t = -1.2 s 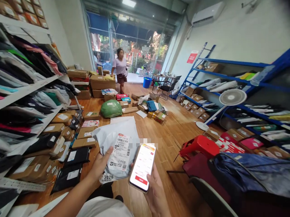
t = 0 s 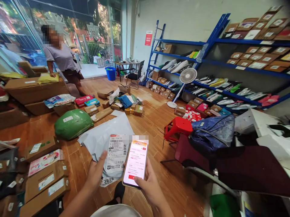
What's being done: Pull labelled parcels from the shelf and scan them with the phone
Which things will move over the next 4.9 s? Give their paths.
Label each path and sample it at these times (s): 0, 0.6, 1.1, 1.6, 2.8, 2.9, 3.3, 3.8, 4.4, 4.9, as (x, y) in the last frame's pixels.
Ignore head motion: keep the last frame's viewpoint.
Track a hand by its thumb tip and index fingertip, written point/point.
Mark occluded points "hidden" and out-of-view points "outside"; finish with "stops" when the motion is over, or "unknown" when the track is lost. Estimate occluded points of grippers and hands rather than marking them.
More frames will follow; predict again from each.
pale grey poly mailer: (109, 148) (105, 138) (103, 137) stops
smartphone: (136, 163) (128, 150) (126, 151) (126, 151) (125, 151) (124, 151) (127, 151) (126, 149) (124, 150) (123, 152)
left hand: (107, 150)/(108, 146) (103, 139)/(104, 137) (102, 140)/(103, 139) (101, 141)/(101, 137) stops
right hand: (134, 178)/(138, 153) (125, 160)/(132, 143) (123, 160)/(131, 142) (123, 160)/(132, 142) (120, 162)/(129, 143) (120, 160)/(129, 142) (130, 145)/(131, 142) (126, 153)/(129, 141) (119, 159)/(128, 142) (119, 161)/(129, 143)

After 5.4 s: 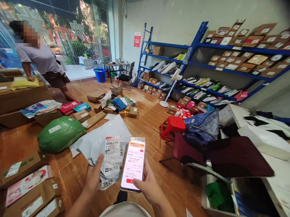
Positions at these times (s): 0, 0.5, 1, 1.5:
pale grey poly mailer: (105, 149) (104, 147) (101, 144) (95, 145)
smartphone: (133, 166) (133, 164) (132, 162) (129, 161)
left hand: (103, 154)/(103, 149) (102, 151)/(103, 146) (99, 147)/(99, 143) (94, 150)/(96, 147)
right hand: (131, 181)/(136, 153) (131, 181)/(135, 151) (137, 162)/(135, 152) (138, 154)/(132, 150)

